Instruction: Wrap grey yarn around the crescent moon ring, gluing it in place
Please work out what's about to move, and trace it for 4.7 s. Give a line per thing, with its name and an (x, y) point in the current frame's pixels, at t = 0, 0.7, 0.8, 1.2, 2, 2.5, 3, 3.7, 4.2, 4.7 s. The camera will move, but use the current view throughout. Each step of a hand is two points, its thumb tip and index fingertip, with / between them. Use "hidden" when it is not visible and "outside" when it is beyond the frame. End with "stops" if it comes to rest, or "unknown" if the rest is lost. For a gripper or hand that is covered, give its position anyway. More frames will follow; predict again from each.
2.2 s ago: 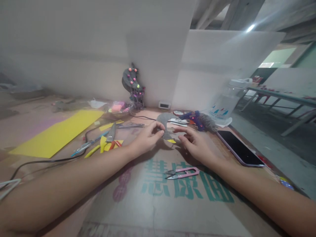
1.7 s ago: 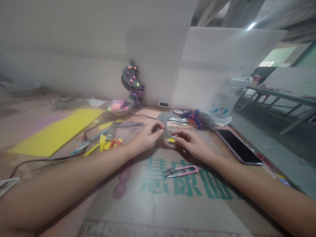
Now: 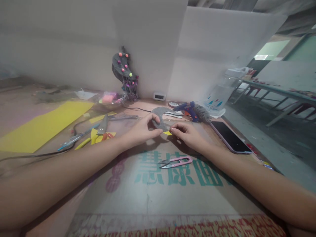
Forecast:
grey yarn-wrapped crescent moon: (158, 114) (153, 112) (153, 112) (153, 113) (155, 112) (150, 117) (150, 112) (151, 112) (149, 111) (148, 110)
left hand: (162, 131)/(158, 124) (155, 115)/(155, 122) (155, 115)/(156, 122) (156, 119)/(159, 121) (157, 118)/(154, 120) (160, 121)/(157, 121) (159, 118)/(156, 123) (162, 124)/(156, 131) (160, 123)/(155, 127) (158, 119)/(151, 127)
right hand: (170, 129)/(172, 134) (170, 127)/(172, 132) (169, 129)/(170, 134) (171, 127)/(173, 132) (174, 126)/(173, 131) (170, 137)/(168, 140) (167, 130)/(165, 131) (181, 112)/(181, 116) unknown

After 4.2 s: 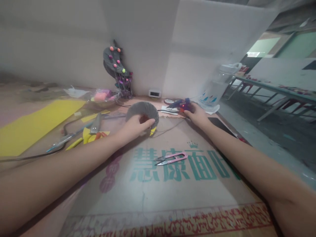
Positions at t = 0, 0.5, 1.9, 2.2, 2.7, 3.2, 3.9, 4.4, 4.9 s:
grey yarn-wrapped crescent moon: (144, 108) (142, 107) (136, 101) stops
left hand: (155, 120)/(151, 124) (153, 116)/(147, 125) (148, 110)/(144, 119) stops

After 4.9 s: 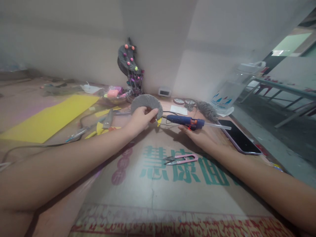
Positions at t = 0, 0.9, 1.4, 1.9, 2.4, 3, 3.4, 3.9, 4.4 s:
grey yarn-wrapped crescent moon: (148, 101) (149, 101) (149, 101) (150, 102) (151, 103) (154, 104) (157, 108) (154, 108) (157, 109)
blue hot glue gun: (186, 121) (185, 120) (195, 104) (192, 106) stops
left hand: (158, 109)/(154, 118) (159, 109)/(155, 118) (158, 109)/(154, 119) (160, 111)/(155, 120) (161, 112)/(156, 122) (165, 115)/(158, 125) (167, 119)/(160, 127) (165, 116)/(159, 127) (167, 120)/(160, 131)
right hand: (177, 124)/(177, 121) (176, 124)/(177, 123) (191, 109)/(192, 109) (196, 113)/(196, 107) (199, 108)/(201, 109) (172, 129)/(171, 131) stops

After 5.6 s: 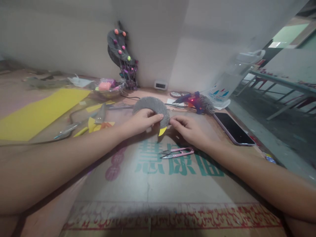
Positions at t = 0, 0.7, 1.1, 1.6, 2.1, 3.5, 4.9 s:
grey yarn-wrapped crescent moon: (154, 103) (162, 99) (161, 100) (161, 101) (157, 103) (149, 96) (144, 95)
left hand: (164, 116)/(157, 127) (166, 125)/(165, 117) (169, 128)/(171, 118) (164, 118)/(162, 117) (167, 117)/(155, 126) (159, 105)/(153, 118) (153, 101)/(149, 114)
right hand: (169, 120)/(169, 128) (172, 115)/(179, 124) (171, 116)/(179, 124) (171, 117)/(177, 125) (168, 121)/(172, 127) (168, 122)/(168, 125) (169, 136)/(168, 138)

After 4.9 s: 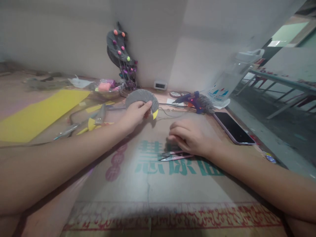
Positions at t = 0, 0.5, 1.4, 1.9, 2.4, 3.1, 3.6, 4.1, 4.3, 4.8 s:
grey yarn-wrapped crescent moon: (143, 95) (153, 98) (156, 100) (156, 102) (153, 110) (148, 97) (151, 97) (148, 98) (147, 95) (141, 92)
blue hot glue gun: (189, 98) (189, 98) (189, 98) (189, 98) (189, 98) (189, 98) (189, 99) (190, 103) (191, 105) (183, 112)
left hand: (153, 101)/(149, 114) (164, 111)/(155, 122) (165, 113)/(156, 124) (165, 112)/(158, 120) (164, 109)/(164, 117) (159, 110)/(155, 117) (160, 109)/(154, 116) (157, 105)/(152, 113) (156, 104)/(152, 111) (152, 100)/(148, 107)
right hand: (169, 136)/(168, 138) (168, 121)/(165, 119) (168, 122)/(167, 127) (170, 123)/(170, 126) (172, 125)/(172, 128) (197, 99)/(201, 97) (192, 108)/(194, 101) unknown

